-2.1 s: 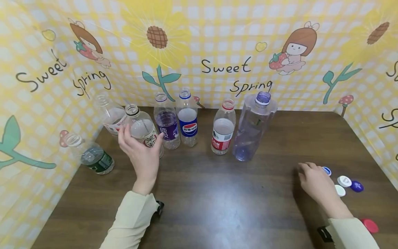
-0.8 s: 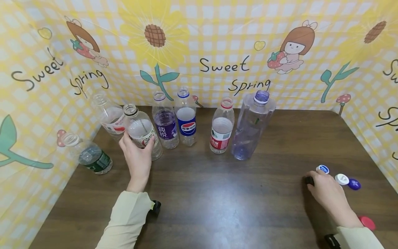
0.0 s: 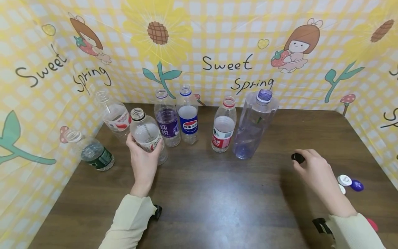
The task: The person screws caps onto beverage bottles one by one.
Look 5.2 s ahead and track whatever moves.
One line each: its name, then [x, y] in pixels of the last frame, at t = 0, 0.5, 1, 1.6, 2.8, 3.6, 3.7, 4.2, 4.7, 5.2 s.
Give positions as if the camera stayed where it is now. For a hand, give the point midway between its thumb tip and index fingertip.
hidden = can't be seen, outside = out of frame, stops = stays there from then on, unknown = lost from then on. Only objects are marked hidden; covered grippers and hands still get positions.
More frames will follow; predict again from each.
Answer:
clear tea bottle with white label: [148, 137] [158, 140] [177, 140] [208, 147] [216, 148] stops
black bottle cap: [298, 158] [284, 148] [267, 144] [244, 132] [218, 123] stops
left hand: [142, 137] [154, 140] [172, 139] [200, 145] [209, 146] stops
right hand: [287, 155] [273, 147] [254, 142] [231, 130] [208, 120] [206, 121] [207, 122] [208, 123] stops

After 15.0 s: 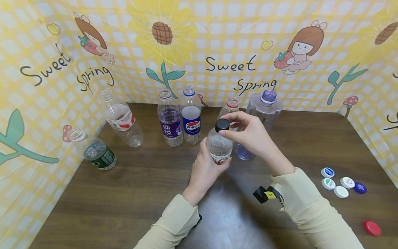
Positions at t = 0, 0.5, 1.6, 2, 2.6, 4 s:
clear tea bottle with white label: [220, 148] [219, 147] [219, 148] [215, 148] [185, 142] [146, 132]
black bottle cap: [222, 125] [222, 124] [222, 125] [218, 126] [185, 119] [136, 108]
left hand: [212, 148] [212, 148] [211, 149] [207, 150] [178, 143] [140, 132]
right hand: [215, 126] [214, 126] [214, 127] [222, 132] [271, 160] [319, 177]

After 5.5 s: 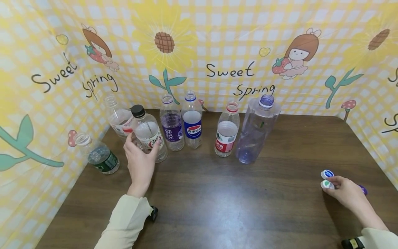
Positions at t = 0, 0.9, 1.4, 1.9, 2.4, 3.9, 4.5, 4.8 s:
small bottle with green label: [100, 156] [100, 156] [99, 155] [100, 156] [98, 157] [172, 160] [207, 167] [215, 169]
white cap with green logo: [327, 185] [326, 184] [326, 181] [324, 176] [321, 172] [287, 157] [266, 148] [254, 146]
left hand: [140, 137] [84, 142] [86, 144] [84, 147] [85, 146] [164, 149] [203, 158] [211, 159]
right hand: [318, 182] [318, 181] [318, 179] [315, 174] [310, 170] [277, 154] [256, 148] [244, 145]

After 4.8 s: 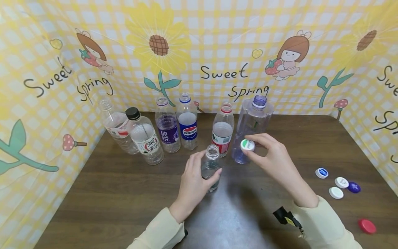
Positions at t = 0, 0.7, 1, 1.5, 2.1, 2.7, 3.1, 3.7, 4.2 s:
small bottle with green label: [211, 169] [220, 169] stops
white cap with green logo: [248, 145] [227, 149] [224, 149] [222, 150] stops
left hand: [207, 160] [216, 161] stops
right hand: [238, 145] [218, 148] [215, 149] stops

